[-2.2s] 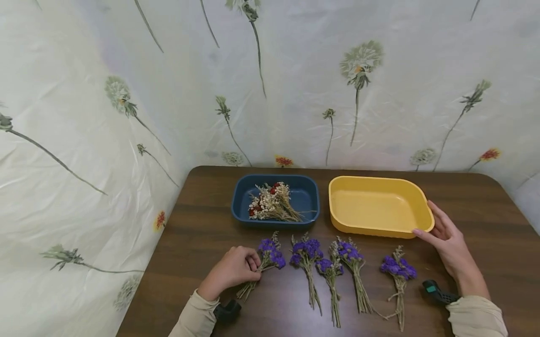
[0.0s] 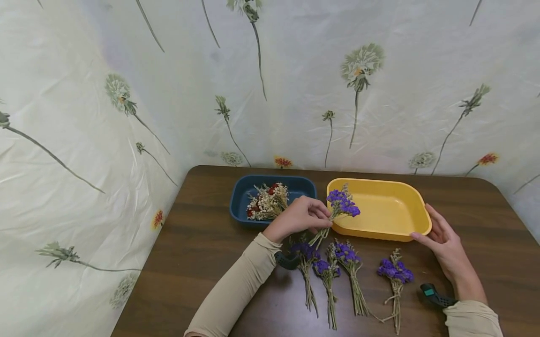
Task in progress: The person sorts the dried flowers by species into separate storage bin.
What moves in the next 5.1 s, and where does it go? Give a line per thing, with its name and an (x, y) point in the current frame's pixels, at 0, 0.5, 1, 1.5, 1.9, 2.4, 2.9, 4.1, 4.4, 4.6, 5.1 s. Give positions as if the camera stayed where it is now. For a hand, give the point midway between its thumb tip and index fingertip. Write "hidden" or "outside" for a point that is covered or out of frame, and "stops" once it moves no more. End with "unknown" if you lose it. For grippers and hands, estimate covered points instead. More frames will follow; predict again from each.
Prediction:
purple dried flower bunch: (334, 213) (349, 202) (362, 202) (368, 206) (367, 213) stops
purple dried flower bunch: (306, 269) (306, 269) (306, 269) (306, 269) (306, 269) (306, 269) (306, 269) (303, 265) (299, 260) stops
left hand: (340, 220) (354, 207) (367, 206) (370, 210) (365, 214) (368, 214) (353, 211) (308, 270) (303, 263) (303, 260) (301, 258)

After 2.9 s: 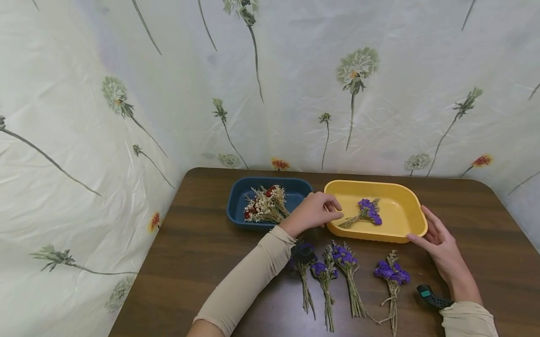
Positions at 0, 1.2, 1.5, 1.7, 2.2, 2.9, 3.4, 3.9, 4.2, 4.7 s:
purple dried flower bunch: (303, 271) (300, 266) (295, 261) (295, 262) (294, 260) (296, 254) (306, 249) (321, 234) (333, 223) (348, 211)
left hand: (349, 213) (306, 272) (300, 264) (301, 262) (298, 260) (299, 255) (309, 251) (326, 235) (337, 226) (352, 212)

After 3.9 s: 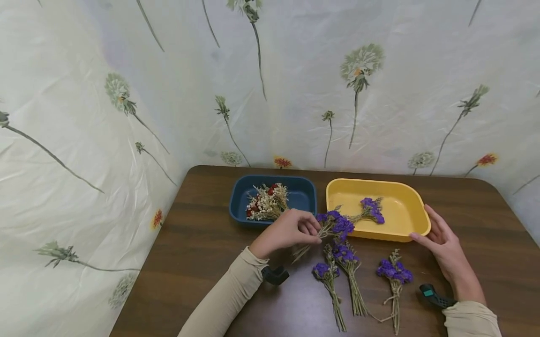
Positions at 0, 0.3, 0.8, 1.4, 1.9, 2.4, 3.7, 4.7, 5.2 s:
purple dried flower bunch: (324, 232) (336, 222) (351, 209) (361, 204) (373, 213) (376, 218) stops
purple dried flower bunch: (330, 286) (330, 286) (330, 286) (330, 286) (330, 286) (330, 286) (330, 286) (324, 278) (311, 265)
left hand: (329, 234) (340, 224) (355, 210) (366, 205) (375, 213) (375, 215) (350, 256) (330, 274) (320, 260)

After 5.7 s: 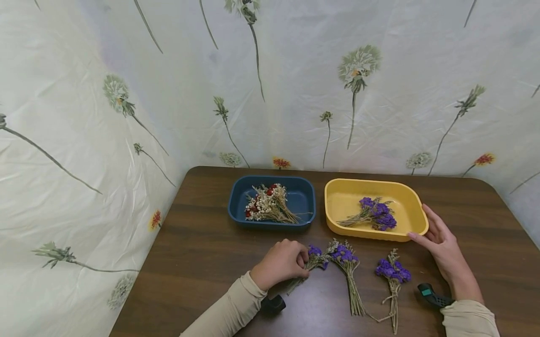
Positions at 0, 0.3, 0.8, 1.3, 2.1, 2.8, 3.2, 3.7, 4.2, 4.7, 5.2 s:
purple dried flower bunch: (309, 265) (307, 263) (307, 258) (315, 245) (341, 216) (347, 201) (356, 202) (361, 208) stops
left hand: (317, 266) (314, 262) (314, 257) (320, 247) (345, 218) (354, 205) (361, 203) (364, 211) (363, 212) (360, 212) (360, 248)

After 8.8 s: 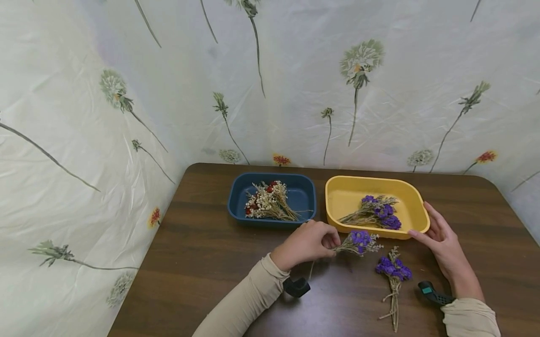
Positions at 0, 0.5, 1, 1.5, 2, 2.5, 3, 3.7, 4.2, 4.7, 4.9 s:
purple dried flower bunch: (347, 245) (352, 216) (358, 199) (364, 195) stops
left hand: (344, 248) (349, 223) (359, 203) (364, 195) (359, 197) (359, 197) (360, 198) (387, 208) (399, 254) (394, 281) (393, 286)

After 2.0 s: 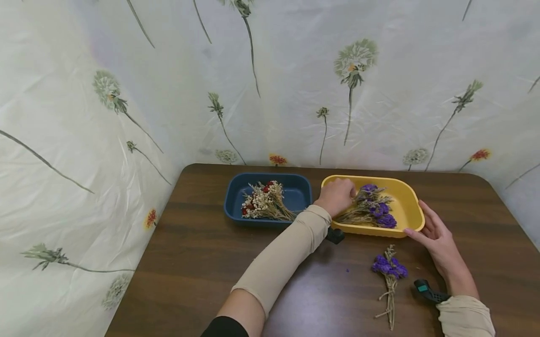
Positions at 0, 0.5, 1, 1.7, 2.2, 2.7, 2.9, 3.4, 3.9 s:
purple dried flower bunch: (391, 282) (391, 282) (391, 282) (391, 282) (391, 282) (391, 282) (391, 282) (378, 273) (375, 273)
left hand: (355, 196) (355, 196) (355, 197) (382, 207) (395, 252) (390, 279) (389, 284) (381, 278) (376, 273)

